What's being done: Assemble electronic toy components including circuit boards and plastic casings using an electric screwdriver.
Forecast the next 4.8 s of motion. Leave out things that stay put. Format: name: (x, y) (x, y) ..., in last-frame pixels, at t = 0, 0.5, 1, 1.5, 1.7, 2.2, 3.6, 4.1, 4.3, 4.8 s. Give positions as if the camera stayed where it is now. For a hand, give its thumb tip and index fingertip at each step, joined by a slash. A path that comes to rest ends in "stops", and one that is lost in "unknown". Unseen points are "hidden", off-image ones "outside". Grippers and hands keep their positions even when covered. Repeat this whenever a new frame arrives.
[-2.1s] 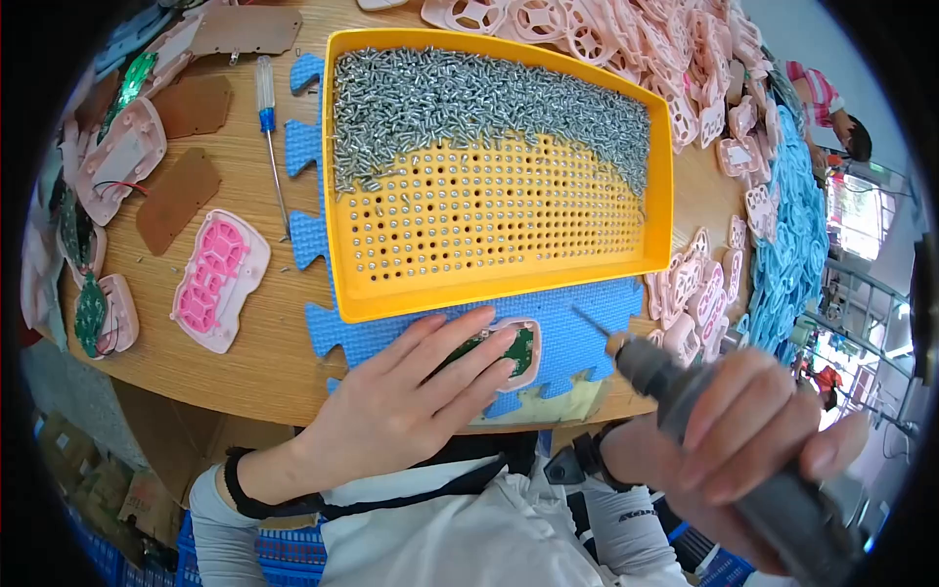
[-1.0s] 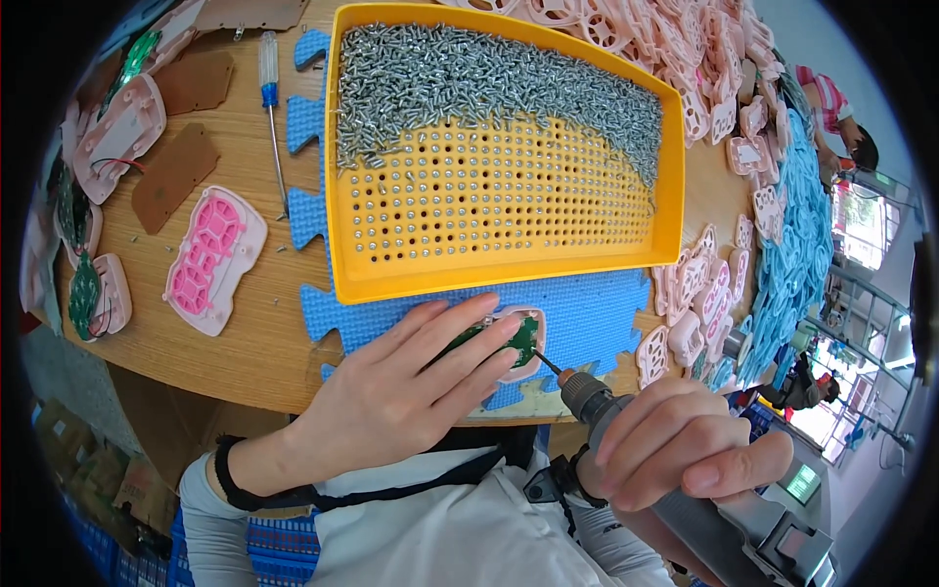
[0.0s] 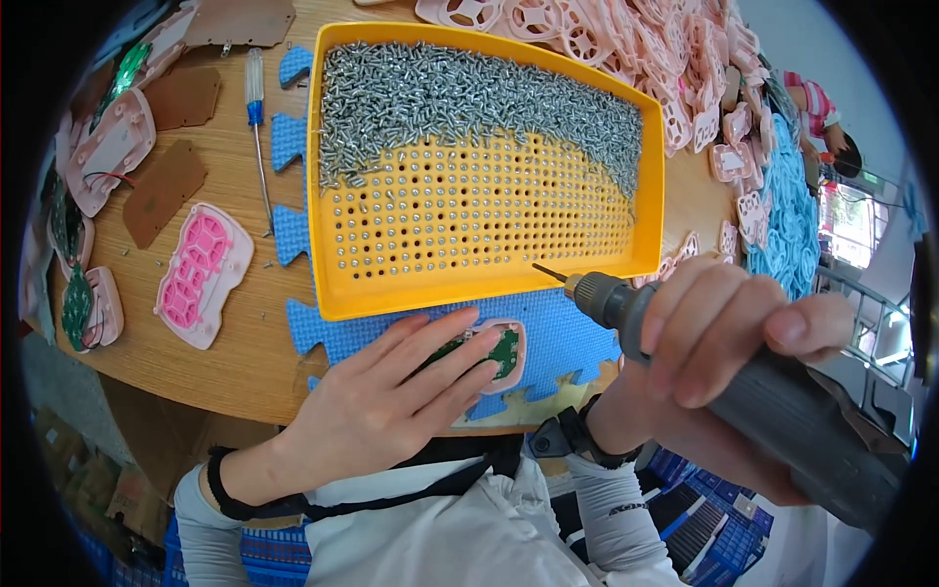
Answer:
grey electric screwdriver: (741, 389) (725, 367) (745, 405) (681, 477) (670, 486) (669, 482) (725, 377) (691, 494) (645, 523) (640, 541)
left hand: (454, 400)/(474, 369) (456, 402)/(478, 365) (456, 400)/(484, 369) (458, 404)/(481, 370) (459, 402)/(479, 372) (457, 402)/(481, 373) (455, 403)/(483, 370) (417, 423)/(457, 396) (409, 427)/(441, 393) (425, 405)/(432, 372)
right hand: (785, 532)/(802, 373) (809, 476)/(797, 275) (775, 569)/(810, 413) (647, 523)/(686, 477) (633, 527)/(689, 473) (636, 512)/(664, 470) (758, 526)/(760, 309) (733, 586)/(766, 524) outside/(727, 543) (690, 584)/(698, 562)

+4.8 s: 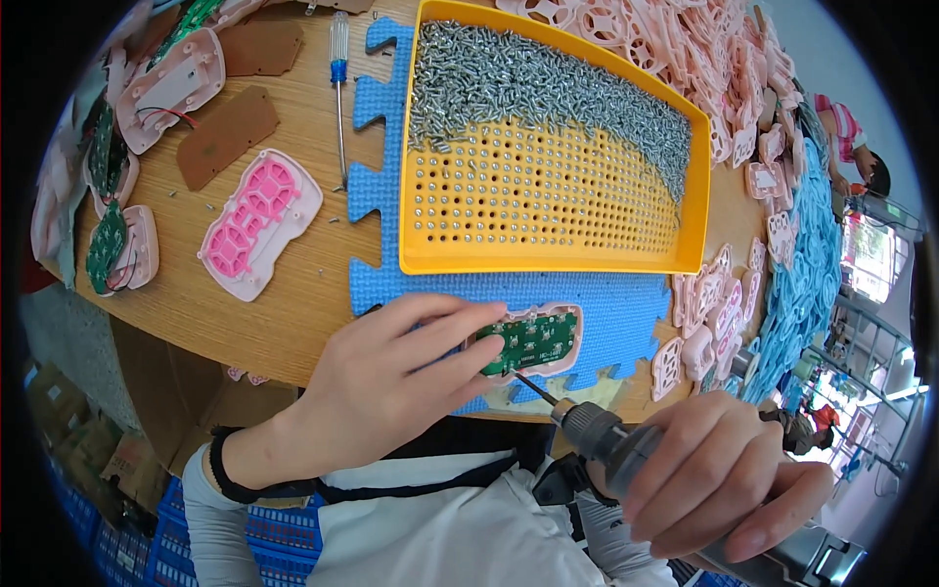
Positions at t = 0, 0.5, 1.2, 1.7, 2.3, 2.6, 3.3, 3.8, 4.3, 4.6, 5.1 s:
grey electric screwdriver: (701, 503) (660, 505) (606, 522) (637, 512) (782, 399) (785, 351) (796, 416) (762, 454) (745, 461) (737, 469) (734, 468)
left hand: (475, 381)/(490, 345) (472, 378)/(494, 340) (473, 385)/(494, 347) (481, 384)/(497, 346) (484, 497)/(505, 460) outside (515, 364)/(551, 332) (512, 372)/(553, 334) (521, 375)/(561, 334) stops
right hand: (749, 544)/(754, 523) (678, 554)/(681, 530) (604, 571)/(622, 549) (632, 575)/(633, 545) (800, 489)/(800, 334) (795, 418)/(779, 295) (810, 505)/(802, 332) (784, 542)/(774, 413) (766, 561)/(757, 427) (747, 577)/(750, 433) outside/(755, 425)

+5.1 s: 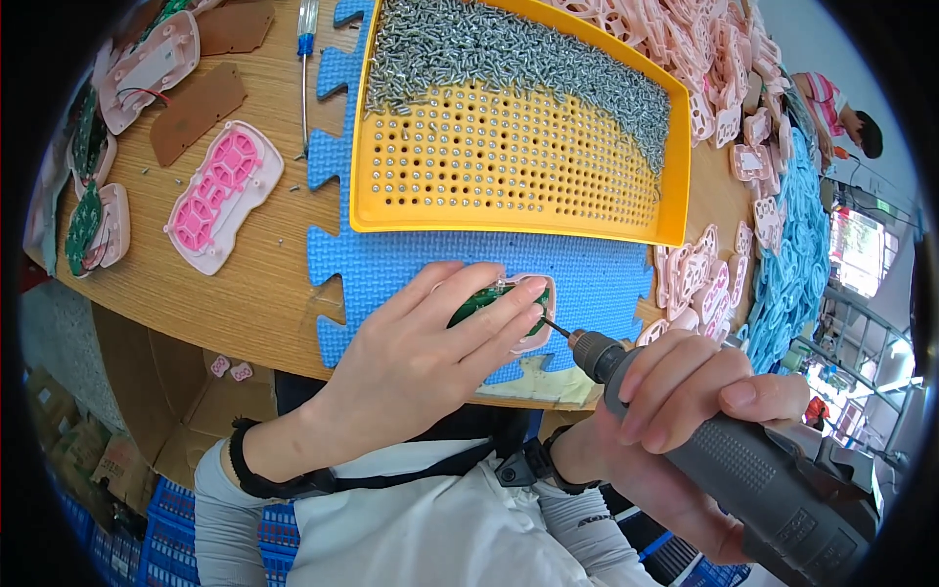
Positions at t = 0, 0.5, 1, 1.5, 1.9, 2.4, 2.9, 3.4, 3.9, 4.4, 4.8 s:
grey electric screwdriver: (731, 448) (729, 446) (727, 443) (725, 442) (724, 448) (728, 435) (721, 446) (774, 422) (806, 274) stops
pink casing with green circuit board: (500, 311) (500, 311) (500, 311) (500, 311) (500, 311) (500, 311) (500, 311) (500, 311) (500, 311) (500, 311) (509, 336)
pink front cover with button holes: (223, 197) (223, 197) (223, 197) (223, 197) (223, 197) (223, 197) (223, 197) (223, 197) (223, 197) (212, 232) (352, 379)
bright pink rubber button pad: (213, 191) (213, 191) (213, 191) (213, 191) (213, 191) (213, 191) (213, 191) (213, 191) (213, 191) (202, 231) (367, 370)
left hand: (498, 352)/(531, 307) (496, 351)/(531, 308) (494, 352)/(531, 306) (494, 352)/(531, 306) (496, 351)/(530, 307) (496, 351)/(528, 306) (500, 356)/(530, 306) (483, 356)/(526, 309) (235, 263)/(166, 202) (196, 298)/(124, 234) (249, 447)/(219, 208)

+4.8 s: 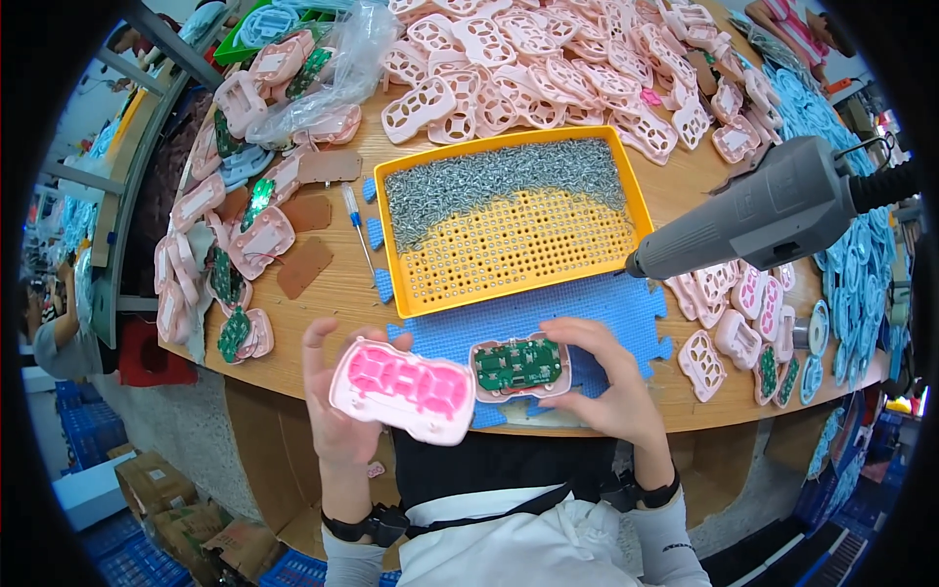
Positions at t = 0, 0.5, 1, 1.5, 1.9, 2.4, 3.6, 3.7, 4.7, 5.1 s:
pink casing with green circuit board: (519, 368) (533, 377) (543, 384) (541, 382) (542, 382) (532, 417) (499, 440) (501, 444) (522, 412) (523, 408)
pink front cover with button holes: (402, 390) (486, 384) (510, 386) (513, 381) (515, 380) (528, 422) (497, 426) (499, 431) (517, 407) (518, 403)
bright pink rubber button pad: (406, 382) (479, 374) (508, 378) (517, 372) (521, 369) (530, 417) hidden hidden hidden hidden
left hand: (340, 412)/(330, 316) (516, 433)/(472, 326) (536, 427)/(512, 330) (534, 424)/(521, 329) (535, 434)/(522, 334) (460, 388)/(499, 368) (450, 465)/(475, 403) (461, 470)/(479, 408) (542, 430)/(520, 381) (543, 432)/(530, 382)
right hand: (547, 401)/(552, 336) (527, 427)/(559, 335) (529, 428)/(555, 338) (530, 415)/(531, 366) (527, 416)/(528, 387) (558, 458)/(569, 448) (559, 419)/(534, 387) (563, 423)/(535, 390) (521, 419)/(510, 380) (517, 415)/(527, 369)

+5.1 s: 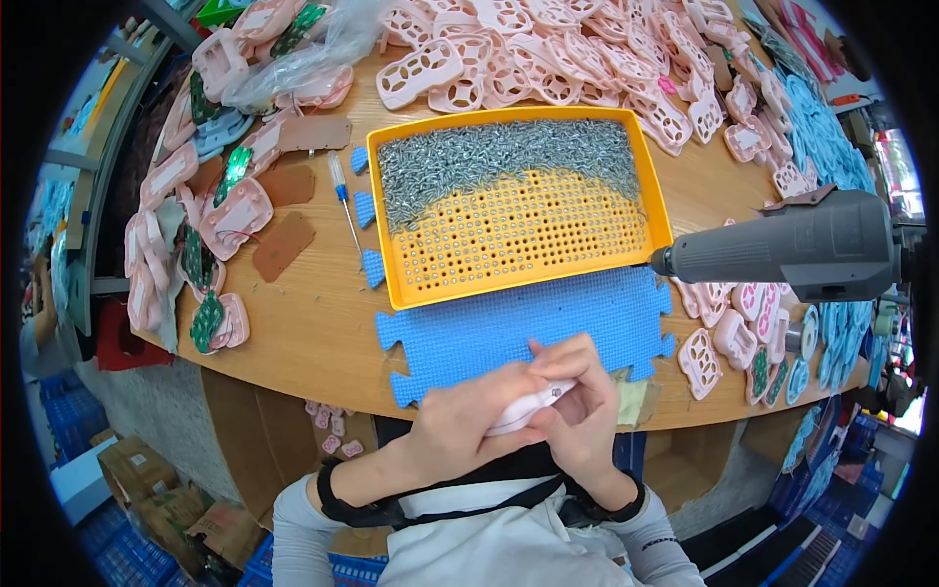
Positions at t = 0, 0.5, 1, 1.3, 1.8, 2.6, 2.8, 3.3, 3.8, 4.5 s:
pink casing with green circuit board: (528, 412) (528, 410) (532, 398) (499, 388) (505, 445) (508, 475) (518, 477) (504, 495) (502, 504) (538, 389)
pink front cover with button holes: (521, 405) (520, 406) (524, 394) (499, 378) (501, 431) (504, 467) (514, 470) (503, 493) (501, 501) (534, 379)
bright pink rubber button pad: hidden hidden hidden (499, 377) hidden hidden hidden (513, 496) (509, 498) (541, 371)
left hand: (545, 434)/(534, 383) (529, 435)/(519, 383) (532, 410)/(521, 369) (432, 362)/(453, 329) (472, 453)/(471, 410) (512, 483)/(509, 436) (520, 487)/(512, 449) (506, 496)/(506, 474) (506, 494)/(508, 476) (517, 414)/(548, 342)
right hand: (523, 421)/(532, 370) (519, 436)/(513, 390) (543, 405)/(513, 357) (546, 385)/(527, 334) (539, 434)/(530, 391) (540, 483)/(510, 442) (556, 471)/(517, 440) (526, 497)/(506, 466) (528, 517)/(510, 463) (573, 412)/(566, 336)

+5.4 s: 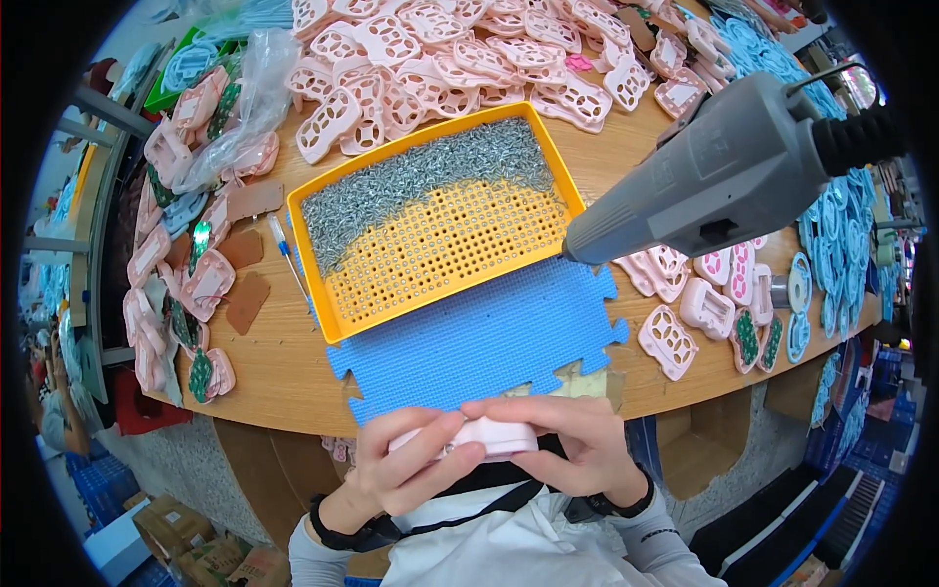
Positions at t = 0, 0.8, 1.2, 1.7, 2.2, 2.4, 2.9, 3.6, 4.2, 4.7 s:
pink casing with green circuit board: (472, 448) (485, 414) (477, 351) (469, 329) stops
pink front cover with button holes: (469, 436) (468, 411) (329, 340) (445, 395) (317, 364) (290, 366) (289, 359) (291, 350) (275, 359) (256, 251)
bright pink rubber button pad: hidden (470, 401) (336, 337) (482, 374) (624, 340) (701, 243) (603, 90) (587, 77) (590, 73) (614, 103)
left hand: (469, 447)/(477, 436) (492, 449)/(475, 372) (265, 361)/(355, 288) (483, 447)/(433, 387) (290, 364)/(303, 332) (273, 357)/(267, 331) (273, 363)/(258, 339) (277, 360)/(257, 341) (257, 361)/(243, 348) (231, 255)/(229, 237)
right hand: (506, 457)/(485, 404) (509, 445)/(493, 363) (507, 400)/(506, 314) (506, 358)/(449, 347) (638, 329)/(598, 318) (715, 220)/(691, 194) (591, 89)/(593, 79) (591, 86)/(594, 69) (585, 80)/(594, 77) (595, 114)/(610, 113)

